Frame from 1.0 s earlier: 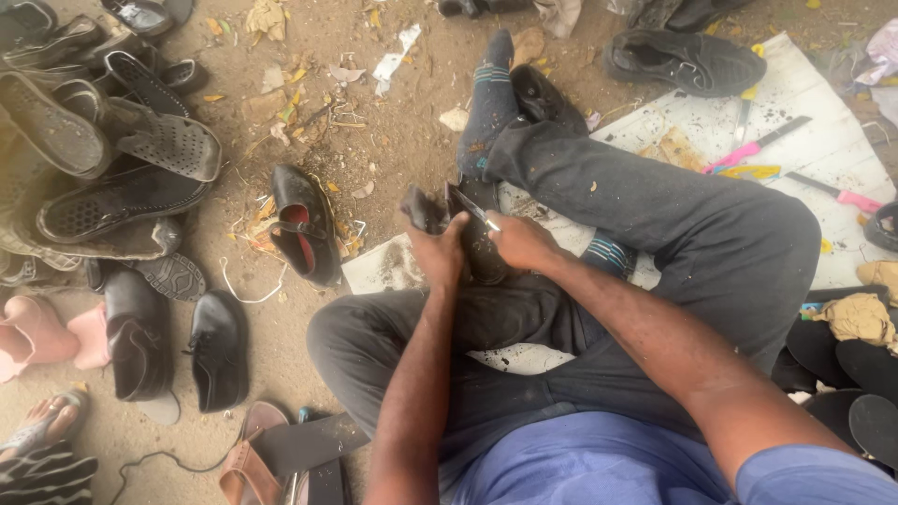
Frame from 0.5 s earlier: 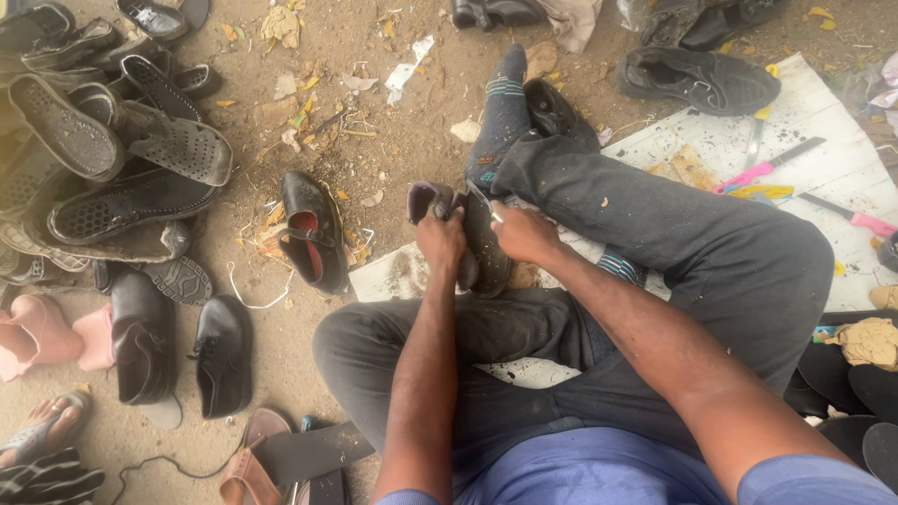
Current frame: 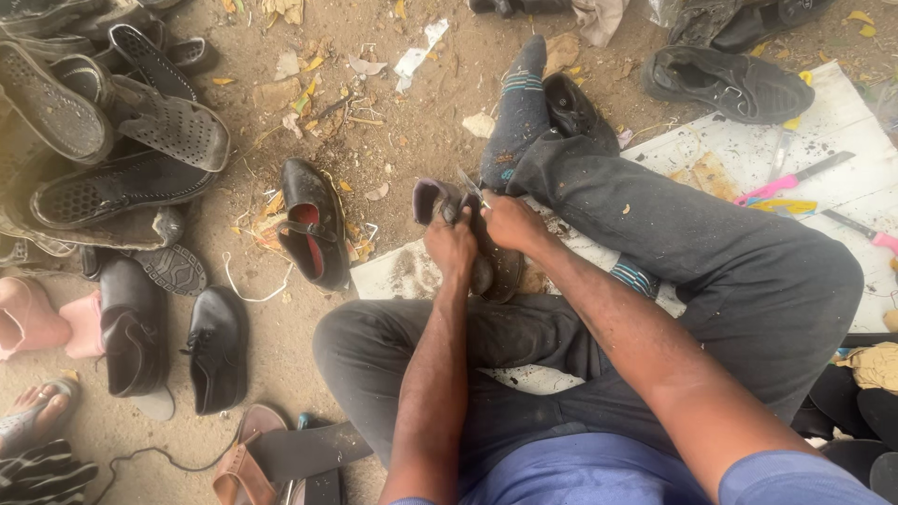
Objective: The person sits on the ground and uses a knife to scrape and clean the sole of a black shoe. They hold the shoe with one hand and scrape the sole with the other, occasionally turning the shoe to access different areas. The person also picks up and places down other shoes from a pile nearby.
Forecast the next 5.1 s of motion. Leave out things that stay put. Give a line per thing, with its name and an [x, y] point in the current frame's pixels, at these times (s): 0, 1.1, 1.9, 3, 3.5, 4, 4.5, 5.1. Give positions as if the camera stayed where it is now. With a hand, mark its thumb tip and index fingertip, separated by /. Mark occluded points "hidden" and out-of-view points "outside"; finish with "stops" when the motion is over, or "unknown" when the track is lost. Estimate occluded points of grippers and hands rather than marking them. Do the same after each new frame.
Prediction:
knife with shiny blade: [480, 198] [499, 246] [487, 269] [572, 296] [524, 256] [516, 264] [520, 263] [533, 228]
black shoe with purple lining: [446, 215] [450, 216] [411, 233] [403, 343] [462, 194] [581, 173] hidden hidden
loose black shoe sole: [500, 260] [500, 260] [500, 260] [500, 260] [500, 260] [500, 260] [500, 260] [347, 178]
left hand: [464, 209]/[461, 211] [461, 216]/[449, 203] [424, 227]/[424, 222] [426, 339]/[414, 326] [476, 237]/[456, 228] [607, 239]/[599, 212] [498, 239]/[469, 229] [335, 218]/[363, 225]
right hand: [484, 209]/[486, 186] [501, 258]/[501, 237] [494, 281]/[490, 268] [583, 313]/[567, 297] [535, 274]/[526, 259] [532, 277]/[520, 254] [533, 276]/[524, 256] [546, 256]/[540, 230]

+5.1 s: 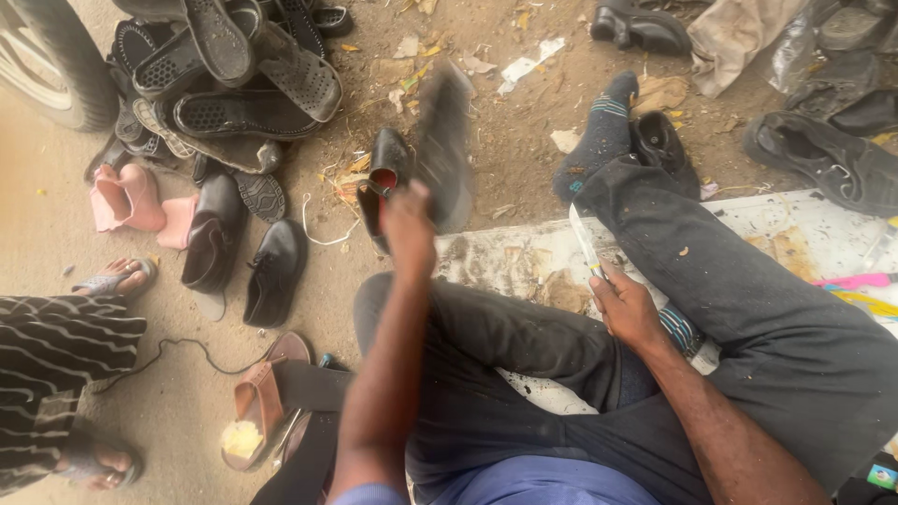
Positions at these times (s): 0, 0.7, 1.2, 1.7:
knife with shiny blade: [589, 252] [563, 267] [570, 257] [566, 258]
black strap shoe with red insole: [386, 182] [389, 176] [461, 207] [460, 201]
left hand: [411, 185]/[432, 199] [407, 183]/[401, 176] [479, 212]/[472, 192] [472, 205]/[467, 186]
right hand: [594, 283]/[595, 257] [572, 290]/[572, 268] [573, 284]/[572, 261] [569, 282]/[567, 261]

